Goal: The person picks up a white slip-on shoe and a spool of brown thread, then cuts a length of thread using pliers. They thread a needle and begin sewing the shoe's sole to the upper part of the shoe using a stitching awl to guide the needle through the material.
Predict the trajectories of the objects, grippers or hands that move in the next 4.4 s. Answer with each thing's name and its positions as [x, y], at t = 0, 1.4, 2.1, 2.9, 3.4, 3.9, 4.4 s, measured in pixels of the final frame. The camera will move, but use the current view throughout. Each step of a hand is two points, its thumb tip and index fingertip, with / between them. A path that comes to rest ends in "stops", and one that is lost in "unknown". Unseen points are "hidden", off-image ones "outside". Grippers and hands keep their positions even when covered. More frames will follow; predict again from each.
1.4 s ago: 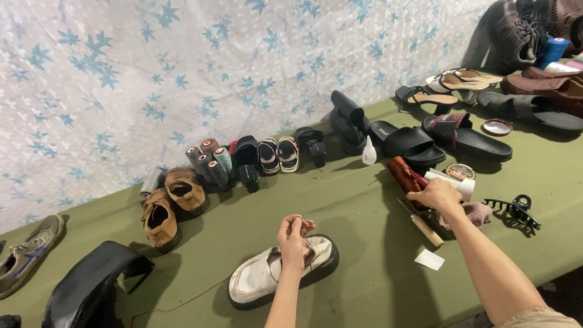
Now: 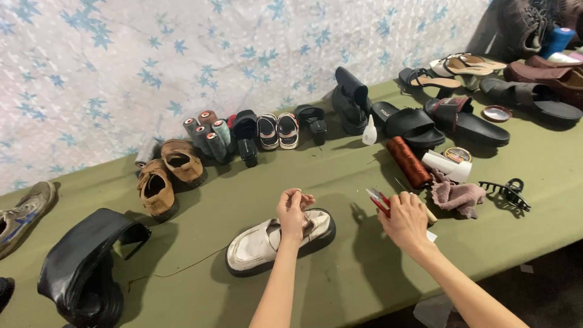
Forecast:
white slip-on loafer with black sole: [275, 241] [275, 241] [275, 241] [275, 241] [275, 241] [282, 243] [287, 237]
red thread snips: [380, 202] [403, 215] stops
length of brown thread: [194, 264] [259, 215] [187, 292] [169, 298] [167, 299] [177, 295] [177, 295]
left hand: [298, 192]/[300, 192] [177, 231]/[180, 229] [184, 263]/[180, 238] [275, 231]/[276, 226] [293, 229]/[289, 217] [277, 231]/[254, 229] [271, 227]/[260, 221]
right hand: [382, 213]/[394, 206] [339, 206]/[338, 212] [302, 221]/[300, 220] [294, 220]/[292, 222] [290, 220]/[290, 223] [298, 224]/[314, 207] [319, 211]/[323, 217]

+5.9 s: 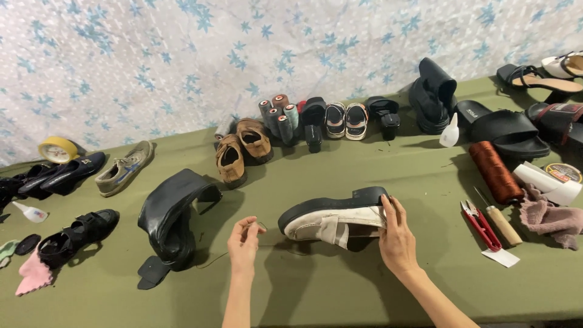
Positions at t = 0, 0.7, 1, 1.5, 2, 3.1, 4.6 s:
white slip-on loafer with black sole: [334, 220] [338, 223] [337, 224] [335, 224] [339, 225] [337, 227] [348, 224]
wooden-handled stitching awl: [501, 223] [501, 223] [501, 223] [501, 223] [501, 223] [419, 245] [402, 238]
length of brown thread: [217, 259] [260, 248] stops
left hand: [255, 225]/[257, 221] [250, 211]/[244, 200] [365, 268]/[368, 257] [364, 212]/[373, 224] [366, 219]/[373, 227] [377, 225]/[375, 240] [347, 201]/[357, 196]
right hand: [391, 229]/[384, 199] [388, 231]/[388, 201] [386, 235]/[388, 203] [380, 233]/[390, 205] [409, 232]/[423, 204] [424, 256]/[417, 237] [410, 253]/[401, 228]

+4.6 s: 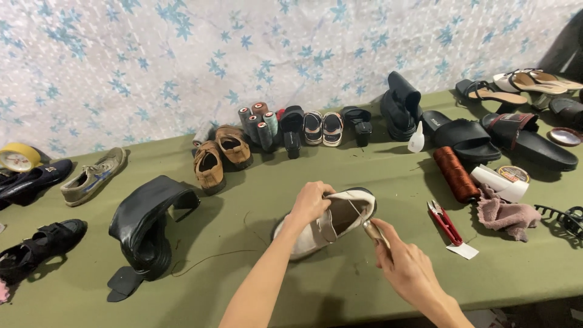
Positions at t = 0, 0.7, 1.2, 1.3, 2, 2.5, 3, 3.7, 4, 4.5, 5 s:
white slip-on loafer with black sole: [326, 224] [327, 228] [343, 213] [344, 216] [338, 234] [337, 233] [337, 233] [332, 228] [328, 226] [332, 227] [341, 239]
wooden-handled stitching awl: [375, 233] [369, 220] [375, 214] [380, 224] [387, 251] [388, 254] [388, 254] [391, 241] [386, 221] [385, 212] [381, 200]
left hand: [324, 202]/[334, 197] [338, 201]/[335, 210] [346, 189]/[348, 183] [356, 198]/[356, 193] [361, 237]/[366, 233] [357, 238]/[362, 235] [354, 234]/[357, 225] [348, 218]/[352, 202] [345, 203]/[347, 198] [349, 199]/[355, 201] [351, 200]/[355, 200]
right hand: [383, 247]/[374, 224] [373, 226]/[372, 218] [375, 226]/[380, 202] [380, 236]/[387, 215] [391, 263]/[392, 246] [389, 265]/[392, 247] [390, 267]/[391, 246] [390, 249]/[389, 241] [384, 226]/[386, 207] [384, 213]/[383, 208] [384, 205]/[381, 200]

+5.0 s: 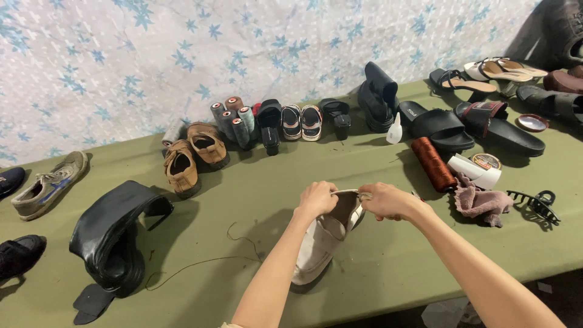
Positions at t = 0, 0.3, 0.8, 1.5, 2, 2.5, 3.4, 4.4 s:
white slip-on loafer with black sole: [324, 237] [326, 237] [328, 235] [327, 236] [329, 237] [328, 239] [343, 220] [356, 224]
wooden-handled stitching awl: [363, 197] [360, 194] hidden hidden hidden [360, 207] [374, 207] [389, 215]
left hand: [333, 196]/[337, 196] [334, 194]/[338, 196] [337, 196]/[342, 198] [339, 197]/[341, 199] [339, 199]/[341, 199] [340, 203]/[341, 198] [336, 195]/[344, 173] [342, 195]/[355, 161]
right hand: [367, 202]/[363, 196] [363, 198]/[358, 189] [368, 195]/[362, 187] [365, 198]/[361, 191] [366, 204]/[364, 196] [367, 204]/[364, 200] [372, 216]/[374, 186] [386, 223]/[388, 190]

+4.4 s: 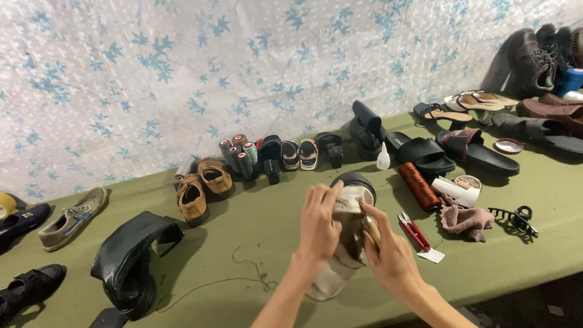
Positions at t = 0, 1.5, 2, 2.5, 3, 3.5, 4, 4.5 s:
white slip-on loafer with black sole: [342, 237] [345, 265] [345, 262] [346, 264] [347, 261] [347, 262] [340, 228] [330, 231]
left hand: [329, 212]/[337, 182] [340, 236]/[346, 229] [340, 237]/[347, 227] [340, 237]/[346, 228] [346, 233]/[346, 232] [342, 236]/[346, 230] [338, 216]/[345, 205] [335, 236]/[345, 219]
right hand: [369, 236]/[367, 206] [365, 227]/[378, 237] [363, 230]/[375, 243] [363, 232]/[374, 241] [388, 250]/[381, 254] [371, 243]/[373, 252] [362, 240]/[371, 243] [363, 244]/[355, 258]

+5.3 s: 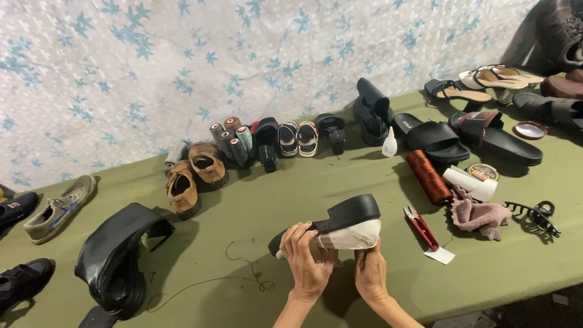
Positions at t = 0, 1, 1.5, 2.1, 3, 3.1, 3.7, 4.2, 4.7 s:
white slip-on loafer with black sole: [330, 229] [313, 227] [313, 228] [314, 227] [318, 265] [318, 267] [323, 269] [325, 263] [327, 260]
wooden-handled stitching awl: hidden [363, 239] [363, 239] [363, 239] [355, 237] [356, 234] [359, 221] hidden hidden
left hand: [330, 242]/[315, 234] [342, 228]/[348, 197] [343, 223]/[347, 202] [332, 218]/[352, 197] [320, 231]/[342, 220] [327, 231]/[341, 221] [336, 232]/[336, 225] stops
right hand: [364, 252]/[366, 240] [359, 242]/[363, 244] [360, 241]/[363, 245] [359, 241]/[362, 244] [363, 242]/[362, 237] [364, 239]/[361, 232] [353, 223]/[358, 219] [353, 235]/[356, 221] [355, 233]/[354, 222]

